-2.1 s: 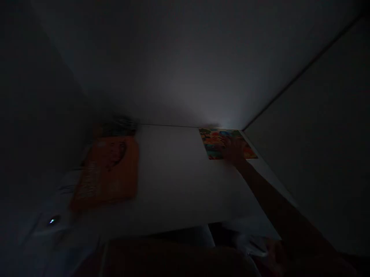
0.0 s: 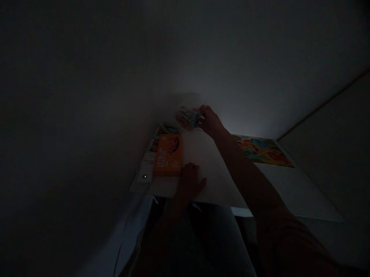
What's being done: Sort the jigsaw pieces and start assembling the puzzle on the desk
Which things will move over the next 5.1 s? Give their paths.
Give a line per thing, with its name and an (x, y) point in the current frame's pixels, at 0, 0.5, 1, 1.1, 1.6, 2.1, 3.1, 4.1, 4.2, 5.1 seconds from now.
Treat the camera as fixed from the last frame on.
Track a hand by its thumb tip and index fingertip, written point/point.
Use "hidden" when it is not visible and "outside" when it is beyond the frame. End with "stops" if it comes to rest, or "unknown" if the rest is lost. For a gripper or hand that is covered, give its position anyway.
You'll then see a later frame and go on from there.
clear bag of orange and blue puzzle pieces: (188, 119) (210, 154) (206, 155) (207, 156) (203, 157) (163, 128) (153, 140) stops
clear plastic bag: (168, 128) (168, 128) (168, 128) (168, 128) (168, 128) (179, 126) (203, 123) (208, 143) (209, 135) (173, 81)
pile of mostly teal jigsaw pieces: hidden hidden hidden hidden hidden hidden (205, 126) (228, 153) (228, 153) (227, 159)
left hand: (204, 179)/(200, 169) (218, 168)/(206, 152) (202, 152)/(204, 156) (201, 153)/(204, 158) (210, 172)/(203, 163) (217, 179)/(209, 167) (204, 163)/(196, 156) (216, 133)/(214, 131) (216, 123)/(216, 124) (187, 85)/(180, 81)
right hand: (200, 103)/(202, 111) (231, 154)/(228, 158) (236, 167)/(235, 169) (232, 170)/(231, 166) (222, 152)/(218, 151) (170, 117)/(171, 119) (202, 111)/(206, 110) (234, 163)/(231, 160) (231, 163)/(230, 160) (226, 166)/(229, 163)

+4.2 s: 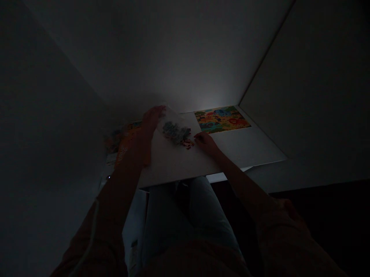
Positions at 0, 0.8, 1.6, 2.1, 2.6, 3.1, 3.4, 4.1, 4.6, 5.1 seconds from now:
clear plastic bag: (171, 120) (110, 73) (135, 124) stops
pile of mostly teal jigsaw pieces: (176, 134) (176, 140) (176, 140) (180, 138) (178, 138) (162, 125) stops
orange and red jigsaw pieces: hidden hidden hidden hidden hidden (182, 140) (182, 140) (179, 134) (179, 133) (181, 136)
cluster of yellow and pink jigsaw pieces: hidden hidden hidden hidden hidden (186, 127) (186, 126) (197, 133) hidden hidden
left hand: (162, 108)/(165, 109) (110, 76)/(105, 72) (179, 124)/(176, 123) (180, 125)/(178, 126) (186, 148)/(180, 131) (174, 132)/(169, 125) (183, 140)/(179, 131) (182, 137)/(177, 131) (179, 137)/(176, 133) (182, 142)/(182, 139)
right hand: (195, 140)/(194, 138) (189, 145)/(193, 141) (197, 138)/(198, 138) (195, 139)/(196, 137) (194, 133)/(196, 132) (191, 126)/(192, 126) (190, 126)/(194, 125) (195, 127)/(197, 125) (189, 132)/(190, 130) (191, 133)/(187, 128)

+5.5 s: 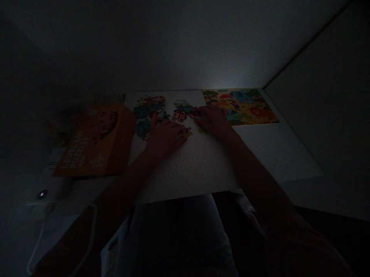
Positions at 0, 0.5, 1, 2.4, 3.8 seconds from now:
orange and red jigsaw pieces: (184, 132) (187, 137) (177, 160) stops
left hand: (186, 137)/(186, 132) (190, 137)/(187, 130) (179, 162)/(177, 154) (165, 123)/(161, 114) (158, 122)/(159, 111)
right hand: (194, 118)/(194, 111) (195, 115)/(197, 110) (199, 116)/(202, 105) (191, 120)/(197, 110) (183, 123)/(180, 114)

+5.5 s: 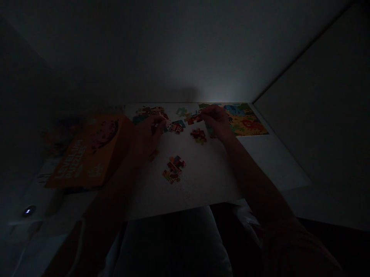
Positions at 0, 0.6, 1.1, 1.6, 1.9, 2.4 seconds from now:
left hand: (164, 122)/(165, 122) (170, 127)/(164, 119) (172, 131)/(169, 124) (175, 140)/(176, 131) (171, 133)/(172, 129) (163, 123)/(164, 122)
right hand: (199, 115)/(204, 113) (196, 118)/(197, 119) (195, 123)/(200, 123) (179, 135)/(178, 125) (177, 134)/(180, 126) (176, 137)/(178, 124)

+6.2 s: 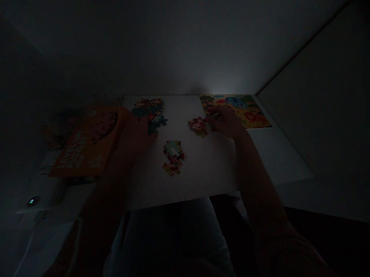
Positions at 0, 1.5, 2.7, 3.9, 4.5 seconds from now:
cluster of yellow and pink jigsaw pieces: (199, 126) (252, 143) (277, 155) (264, 147) (265, 147)
left hand: (154, 134)/(150, 122) (158, 150)/(154, 135) (158, 166)/(150, 154) (181, 181)/(181, 161) (178, 182)/(169, 158)
right hand: (204, 121)/(206, 113) (248, 148)/(257, 138) (214, 162)/(214, 146) (260, 137)/(262, 138) (156, 128)/(153, 121)

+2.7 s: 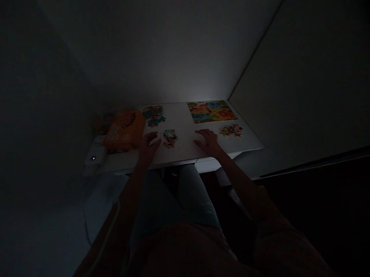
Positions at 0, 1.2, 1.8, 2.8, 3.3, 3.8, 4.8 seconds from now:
pile of mostly teal jigsaw pieces: (153, 115) (153, 115) (152, 116) (160, 116) (163, 116) (163, 111) (163, 111)
left hand: (161, 140)/(156, 136) (175, 153)/(175, 142) (173, 153)/(167, 140) (162, 142)/(151, 133) (161, 136)/(159, 128) (165, 127)/(160, 123) (166, 123)/(163, 123)
right hand: (196, 140)/(196, 132) (226, 125)/(230, 127) (158, 124)/(157, 121) (160, 120)/(158, 114) (172, 127)/(172, 119) (178, 120)/(178, 117) (177, 116)/(178, 118)

